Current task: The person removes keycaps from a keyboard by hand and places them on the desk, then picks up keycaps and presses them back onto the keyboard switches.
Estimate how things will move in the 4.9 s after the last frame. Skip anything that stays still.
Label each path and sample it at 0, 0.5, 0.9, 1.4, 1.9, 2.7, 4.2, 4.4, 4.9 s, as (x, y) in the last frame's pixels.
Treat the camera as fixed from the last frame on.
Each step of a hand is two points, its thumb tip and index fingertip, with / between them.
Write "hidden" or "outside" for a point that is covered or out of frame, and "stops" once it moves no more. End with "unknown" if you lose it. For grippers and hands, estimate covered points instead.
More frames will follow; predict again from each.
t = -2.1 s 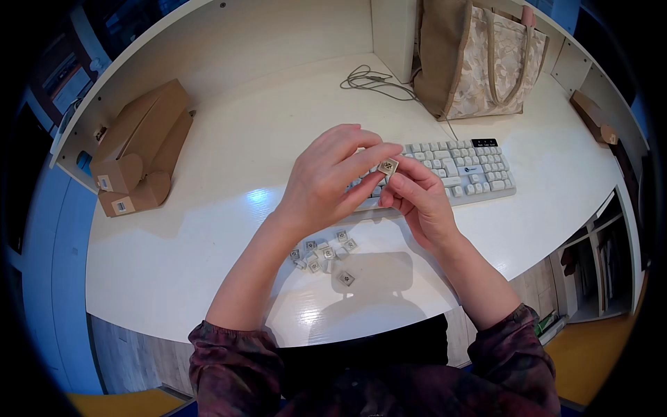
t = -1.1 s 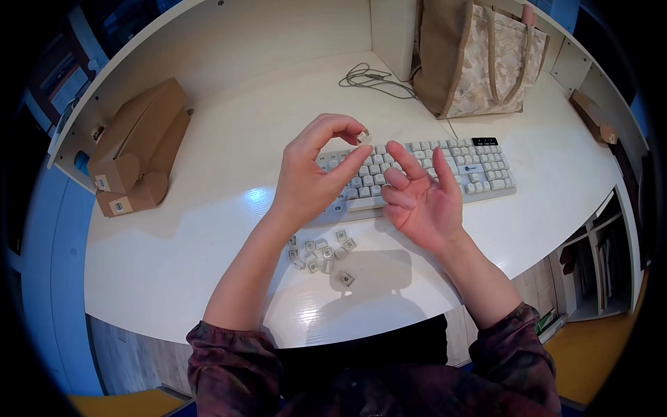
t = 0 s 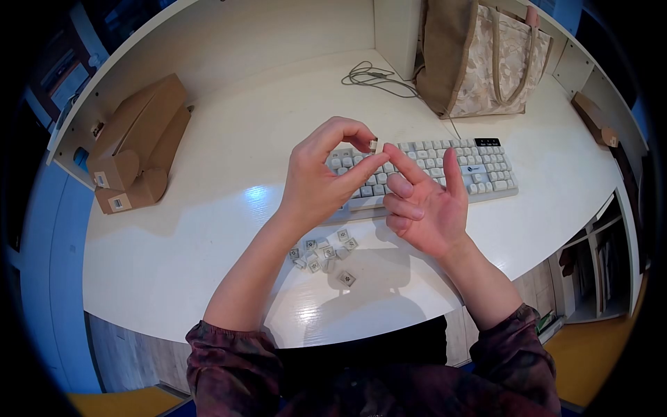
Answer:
white keycap: (372, 145) (367, 140) (368, 142) (370, 144) (370, 144) (366, 141) (342, 143) (353, 142) (388, 149)
left hand: (378, 158)/(367, 141) (373, 153)/(362, 135) (374, 153)/(362, 138) (375, 156)/(364, 140) (375, 155)/(363, 140) (364, 152)/(362, 135) (336, 150)/(337, 143) (351, 149)/(351, 140) (389, 161)/(385, 151)
right hand: (452, 148)/(381, 143) (461, 145)/(380, 142) (460, 146)/(380, 142) (461, 146)/(381, 141) (456, 147)/(378, 143) (448, 148)/(393, 138) (474, 146)/(400, 130) (477, 146)/(403, 128) (479, 146)/(401, 128)

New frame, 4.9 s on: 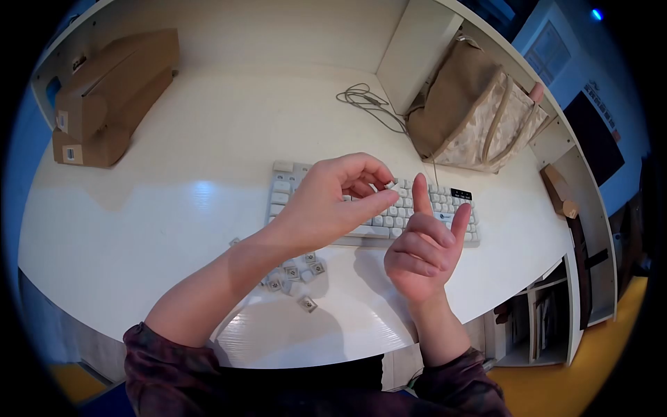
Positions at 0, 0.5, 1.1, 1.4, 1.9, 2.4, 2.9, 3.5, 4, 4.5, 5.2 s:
white keycap: (393, 183) (389, 180) (381, 205) (381, 208) (373, 219) (364, 216) (356, 211) (355, 210) (356, 211) (357, 212) (373, 203)
left hand: (393, 197)/(388, 184) (386, 188)/(383, 181) (377, 177)/(377, 203) (359, 174)/(366, 200) (358, 204)/(361, 203) (352, 205)/(351, 207) (347, 201)/(345, 200) (347, 201)/(344, 202) (347, 203)/(345, 203) (348, 204)/(347, 203) (327, 181)/(323, 169)
right hand: (472, 202)/(412, 167) (439, 206)/(398, 177) (373, 216)/(383, 196) (373, 215)/(387, 195) (364, 221)/(382, 195) (369, 218)/(377, 192) (397, 201)/(389, 183) (411, 195)/(402, 188) (421, 187)/(405, 174) (406, 194)/(393, 180) (366, 209)/(374, 195)

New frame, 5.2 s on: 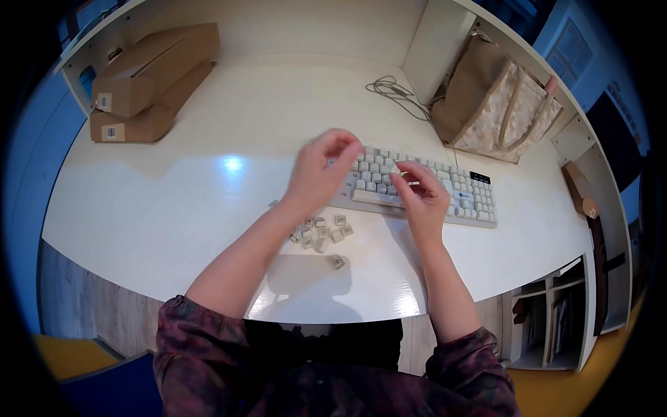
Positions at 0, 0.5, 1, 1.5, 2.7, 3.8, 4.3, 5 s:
white keycap: (396, 170) (367, 150) (356, 147) (360, 147) (366, 149) (360, 147) stops
left hand: (357, 152)/(354, 143) (330, 162)/(324, 131) (333, 164)/(335, 136) (355, 173)/(355, 146) (357, 175)/(356, 146) (358, 149)/(353, 147) (359, 146)/(352, 148) (358, 148)/(357, 142)
right hand: (390, 178)/(398, 166) (373, 154)/(375, 145) (360, 149)/(361, 143) (364, 145)/(362, 142) (381, 126)/(373, 127) (363, 143)/(364, 145) stops

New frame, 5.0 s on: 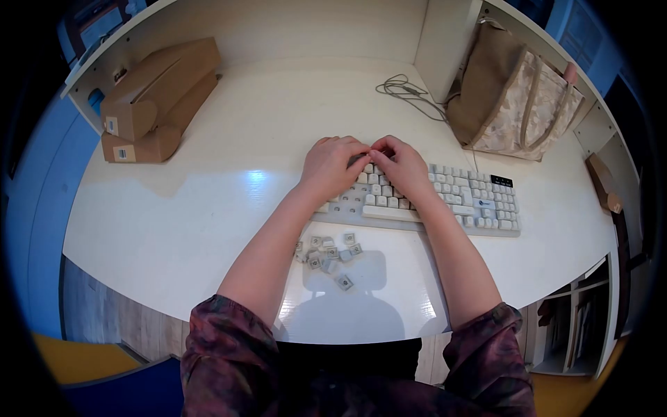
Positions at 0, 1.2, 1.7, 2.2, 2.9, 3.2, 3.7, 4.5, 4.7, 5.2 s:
left hand: (367, 158)/(366, 152) (384, 112)/(387, 83) (391, 100)/(389, 81) (383, 91)/(391, 82) (368, 155)/(366, 148) (366, 155)/(364, 154) (372, 160)/(367, 156) (365, 158)/(366, 154) stops
right hand: (371, 153)/(374, 153) (434, 95)/(395, 77) (427, 97)/(385, 82) (430, 97)/(384, 83) (386, 142)/(383, 138) (384, 148)/(381, 142) (384, 148)/(380, 142) (384, 148)/(380, 143) (384, 148)/(379, 144) (379, 152)/(377, 150)

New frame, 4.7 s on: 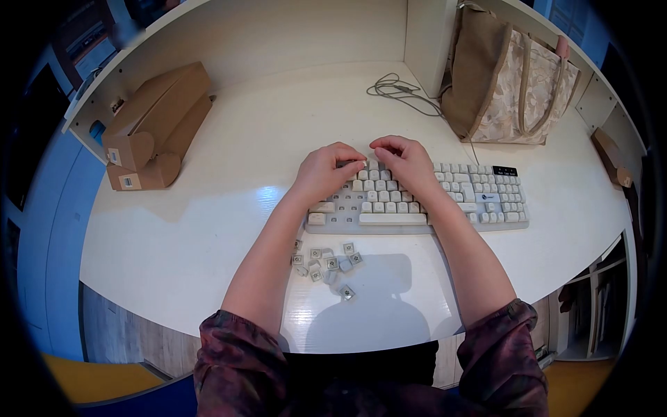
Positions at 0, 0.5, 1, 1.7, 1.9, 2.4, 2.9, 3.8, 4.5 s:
right hand: (377, 152)/(372, 148) (372, 157)/(371, 154) (364, 160)/(372, 163) (365, 161)/(370, 160) (365, 161)/(368, 161) (369, 160)/(370, 160) (368, 167)/(369, 163) (369, 166)/(365, 161) (370, 158)/(367, 150)

